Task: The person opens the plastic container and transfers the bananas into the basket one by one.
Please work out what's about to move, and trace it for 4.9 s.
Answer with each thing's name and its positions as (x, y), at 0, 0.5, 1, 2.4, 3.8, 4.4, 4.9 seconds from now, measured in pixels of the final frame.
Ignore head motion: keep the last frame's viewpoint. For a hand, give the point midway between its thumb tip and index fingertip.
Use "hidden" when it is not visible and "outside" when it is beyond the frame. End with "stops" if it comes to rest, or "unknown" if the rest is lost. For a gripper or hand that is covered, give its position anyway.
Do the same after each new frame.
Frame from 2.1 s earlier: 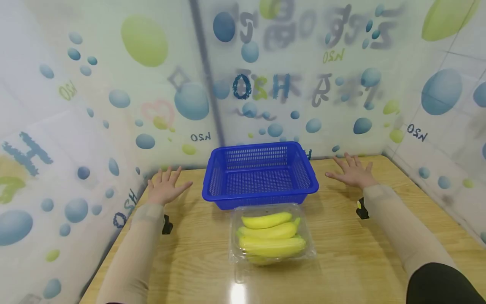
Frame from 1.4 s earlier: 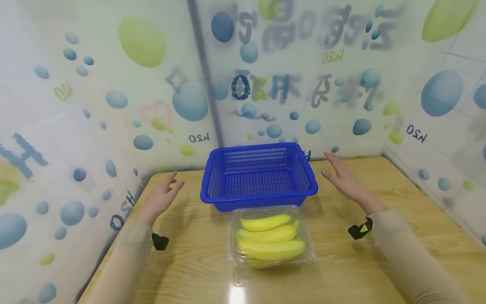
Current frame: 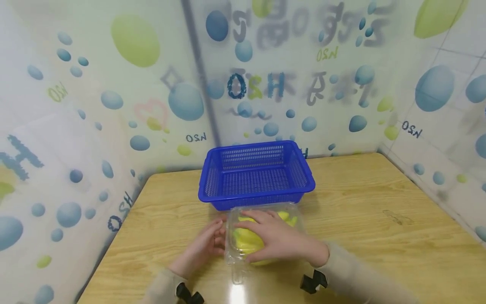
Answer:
left hand: (221, 222) (223, 225) (224, 231) stops

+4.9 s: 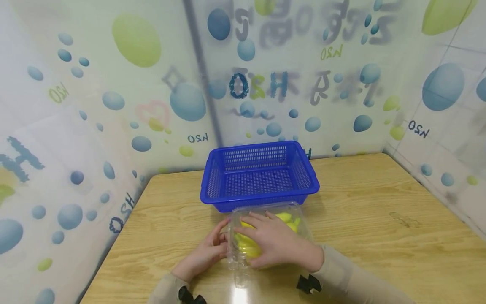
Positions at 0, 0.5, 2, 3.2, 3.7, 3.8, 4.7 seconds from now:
small yellow banana: (267, 221) (267, 221) (267, 221) (267, 221) (268, 229) (269, 230) (272, 236)
right hand: (238, 246) (242, 246) (265, 227) (271, 224) (272, 214) (272, 211) (278, 198)

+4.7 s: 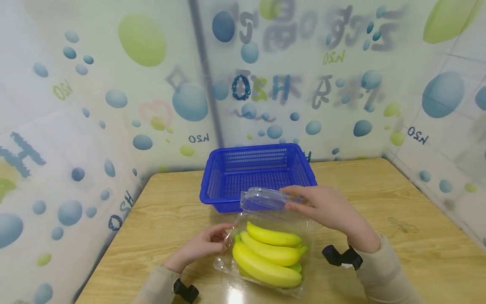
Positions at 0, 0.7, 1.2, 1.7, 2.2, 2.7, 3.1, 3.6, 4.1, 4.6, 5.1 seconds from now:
clear plastic clamshell container: (268, 243) (271, 244) (271, 243) (274, 242) (277, 245) (280, 249) (280, 251) (278, 254) (277, 256) (276, 254) (275, 251)
small yellow banana: (272, 237) (274, 244) (274, 251) (275, 253) (274, 260) (271, 266) (267, 266) (259, 264) (257, 261) (259, 253) (259, 249)
left hand: (227, 238) (226, 239) (225, 240) (226, 238) (227, 238) (227, 236) (228, 230) (226, 223) (226, 220) (222, 218) (221, 216)
right hand: (278, 200) (287, 198) (292, 197) (297, 196) (309, 201) (320, 213) (327, 225) (329, 242) (332, 249) (329, 246) (324, 246)

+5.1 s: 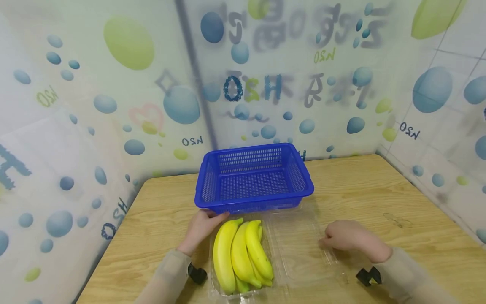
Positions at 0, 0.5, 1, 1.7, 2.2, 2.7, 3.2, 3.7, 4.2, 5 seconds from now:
small yellow banana: (256, 252) (256, 252) (256, 252) (256, 252) (257, 254) (257, 254) (254, 253) (248, 254) (243, 253) (243, 251)
left hand: (217, 219) (213, 219) (208, 223) (208, 226) stops
right hand: (322, 245) (320, 237) (274, 232) (251, 240) (251, 248) (253, 250) (250, 248) (243, 250) (238, 250) (238, 247)

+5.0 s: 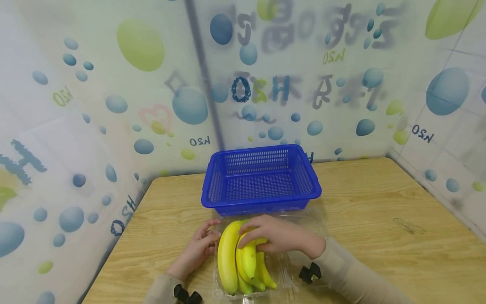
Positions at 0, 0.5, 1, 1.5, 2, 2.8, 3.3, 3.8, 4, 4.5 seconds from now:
small yellow banana: (248, 252) (249, 248) (251, 244) (253, 241) (255, 236) (252, 227) (248, 215) (245, 201) (245, 196) (238, 186)
right hand: (243, 248) (244, 242) (246, 237) (248, 234) (250, 229) (247, 219) (243, 210) (241, 198) (241, 193) (234, 184)

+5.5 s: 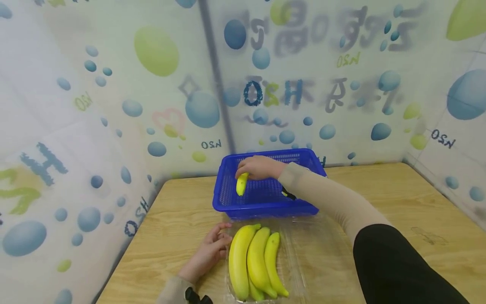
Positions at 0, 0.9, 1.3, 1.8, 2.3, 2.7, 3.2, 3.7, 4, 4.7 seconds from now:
small yellow banana: (242, 182) (241, 192) (242, 192) (242, 192) (242, 192) (237, 190) stops
right hand: (237, 180) (236, 190) (238, 191) (240, 187) (248, 198) (245, 198) (244, 196) (242, 184) (244, 186) (233, 249)

